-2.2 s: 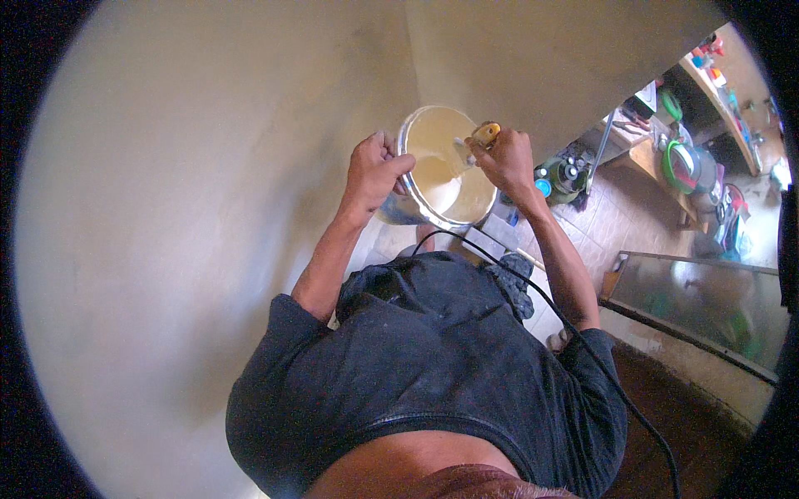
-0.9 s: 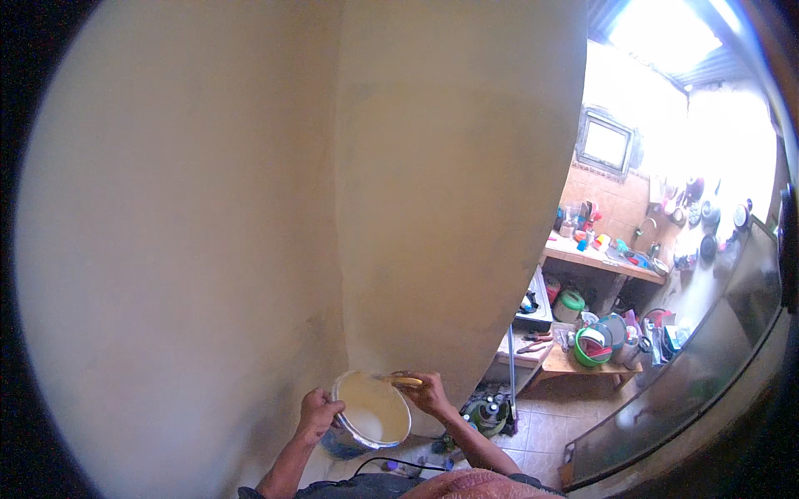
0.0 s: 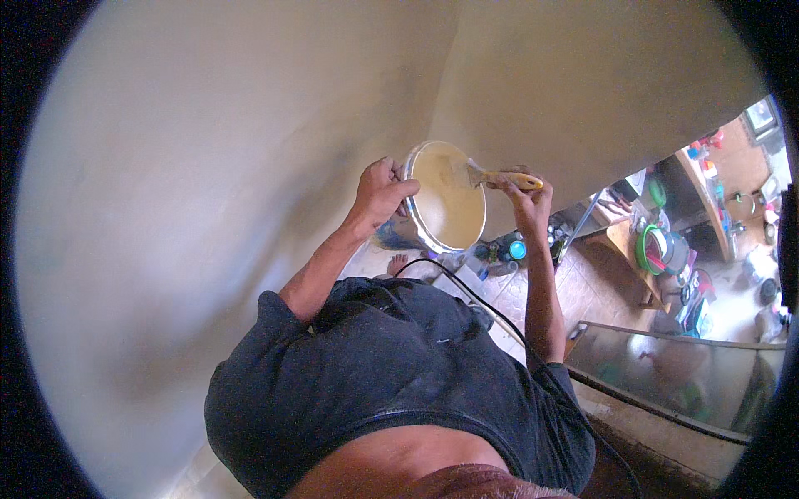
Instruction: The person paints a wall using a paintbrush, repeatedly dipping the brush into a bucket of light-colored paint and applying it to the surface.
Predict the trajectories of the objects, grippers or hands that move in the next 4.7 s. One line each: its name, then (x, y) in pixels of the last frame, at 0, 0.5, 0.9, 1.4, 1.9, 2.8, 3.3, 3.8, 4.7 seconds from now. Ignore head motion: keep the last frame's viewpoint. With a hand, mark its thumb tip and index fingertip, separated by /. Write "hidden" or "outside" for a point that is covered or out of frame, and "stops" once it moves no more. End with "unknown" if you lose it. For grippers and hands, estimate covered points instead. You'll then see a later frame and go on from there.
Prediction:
plastic paint bucket: (441, 200) (441, 193) (445, 188) (450, 182) (447, 179) (441, 182) (447, 183) (455, 188) (448, 189)
yellow-handled paintbrush: (492, 178) (500, 166) (487, 150) hidden hidden hidden hidden hidden hidden
left hand: (414, 186)/(403, 182) (415, 183)/(402, 179) (418, 178)/(402, 171) (427, 175)/(413, 170) (425, 171)/(413, 165) (417, 173)/(405, 168) (421, 170)/(412, 163) (434, 174)/(426, 165) (428, 175)/(418, 167)
right hand: (503, 182)/(503, 179) (508, 178)/(512, 169) (505, 149)/(504, 149) unknown

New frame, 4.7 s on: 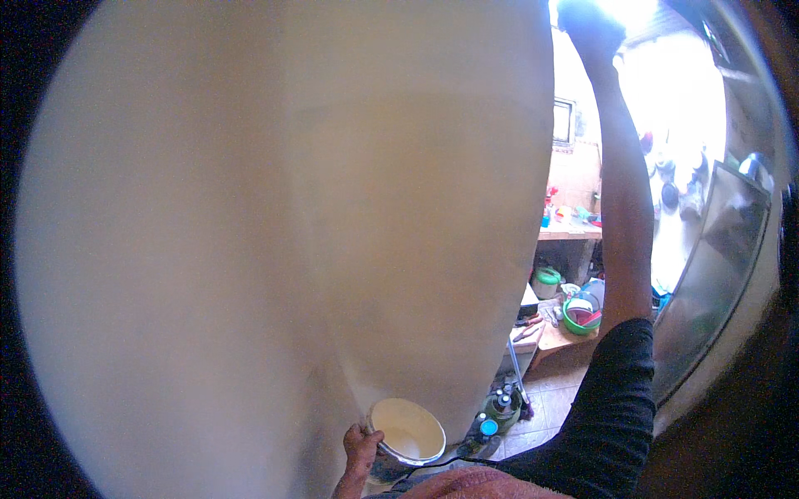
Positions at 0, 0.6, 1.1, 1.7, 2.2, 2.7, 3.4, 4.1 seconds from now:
yellow-handled paintbrush: (562, 10) (304, 22) (539, 24) (513, 302) (425, 416) (419, 411) (403, 410) (433, 403)
right hand: (567, 7)/(567, 8) (300, 19)/(311, 15) (560, 20)/(565, 21) (530, 300)/(527, 284) (423, 414)/(433, 414) (419, 416)/(421, 405) (414, 401)/(410, 403) (441, 403)/(442, 402)

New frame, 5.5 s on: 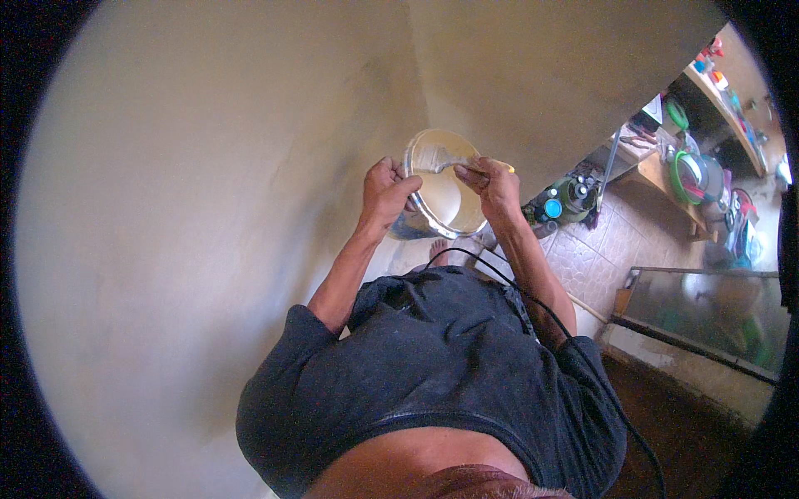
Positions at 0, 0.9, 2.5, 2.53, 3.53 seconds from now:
plastic paint bucket: (443, 186) (452, 181) (460, 168) (455, 169) (454, 169)
yellow-handled paintbrush: (457, 161) (486, 152) hidden hidden hidden
left hand: (418, 180)/(407, 179) (420, 177)/(402, 174) (431, 160)/(420, 155) (426, 160)/(415, 157) (435, 161)/(425, 156)
right hand: (481, 158)/(472, 160) (496, 160)/(497, 159) unknown

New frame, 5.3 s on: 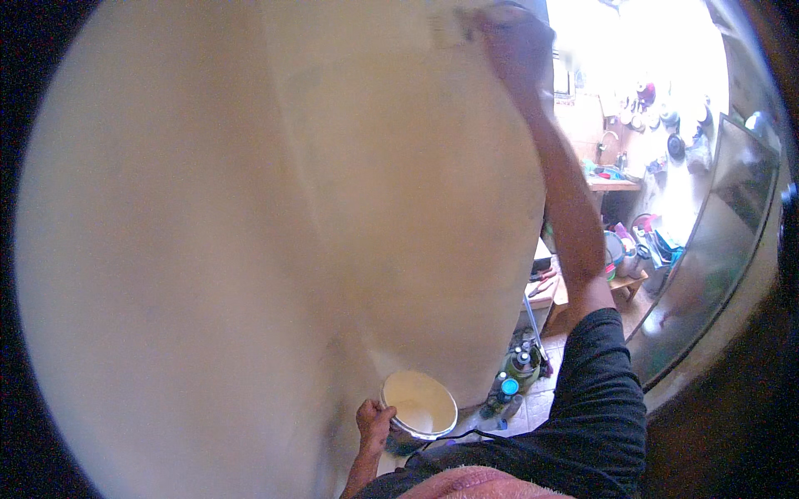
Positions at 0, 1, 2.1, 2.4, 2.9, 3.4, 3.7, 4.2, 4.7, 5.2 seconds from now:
yellow-handled paintbrush: (479, 21) (526, 36) (619, 28) (528, 24) (288, 46) (510, 42) (573, 197) (444, 387) (436, 396) (429, 383)
right hand: (471, 21)/(481, 31) (512, 39)/(521, 36) (630, 30)/(626, 29) (515, 29)/(523, 30) (277, 56)/(293, 46) (520, 40)/(522, 35) (570, 201)/(567, 200) (442, 385)/(448, 379) (433, 396)/(438, 389) (441, 390)/(435, 378)

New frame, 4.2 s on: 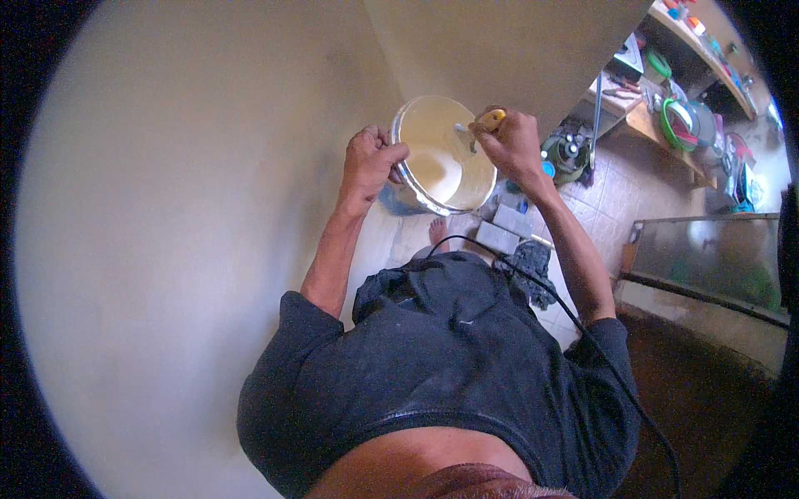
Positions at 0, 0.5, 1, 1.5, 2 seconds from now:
yellow-handled paintbrush: (476, 128) (463, 137) (459, 117) (447, 127) (481, 116)
right hand: (474, 124)/(484, 120) (459, 136)/(469, 130) (470, 131)/(468, 114) (461, 119)/(460, 120) (488, 125)/(488, 114)

